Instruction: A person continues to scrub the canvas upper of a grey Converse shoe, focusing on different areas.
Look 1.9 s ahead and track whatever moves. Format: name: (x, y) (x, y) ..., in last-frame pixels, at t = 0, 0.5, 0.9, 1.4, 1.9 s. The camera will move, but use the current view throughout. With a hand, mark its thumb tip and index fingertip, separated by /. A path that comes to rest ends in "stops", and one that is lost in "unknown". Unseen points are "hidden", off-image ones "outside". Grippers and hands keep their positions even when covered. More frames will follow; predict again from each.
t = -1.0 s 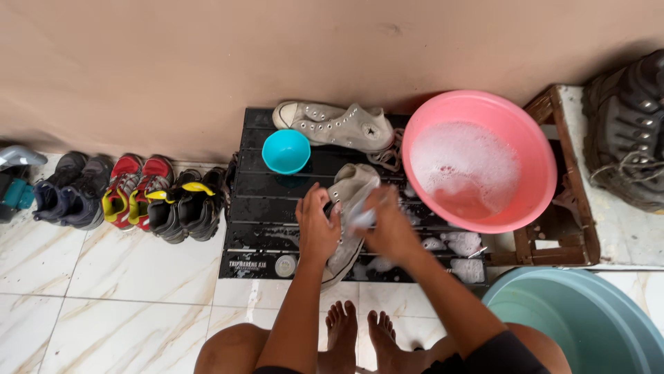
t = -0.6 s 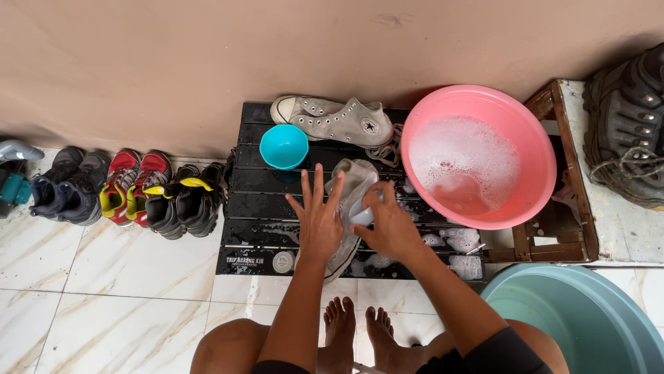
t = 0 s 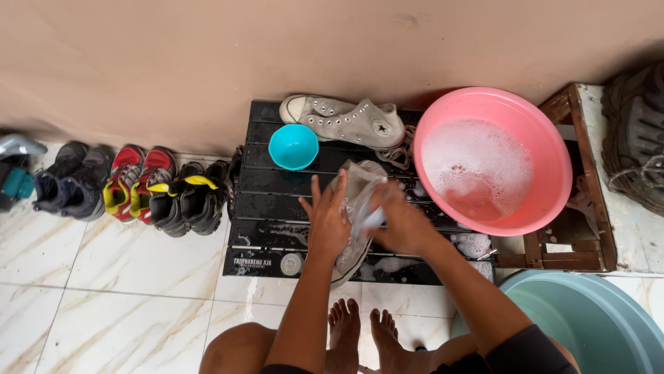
small pale blue scrub brush: (371, 216) (375, 215) (357, 246) (361, 254) (357, 249)
right hand: (366, 234)/(372, 211) (368, 232)/(376, 209) (349, 269)/(357, 243) (354, 276)/(361, 251) (350, 272)/(357, 248)

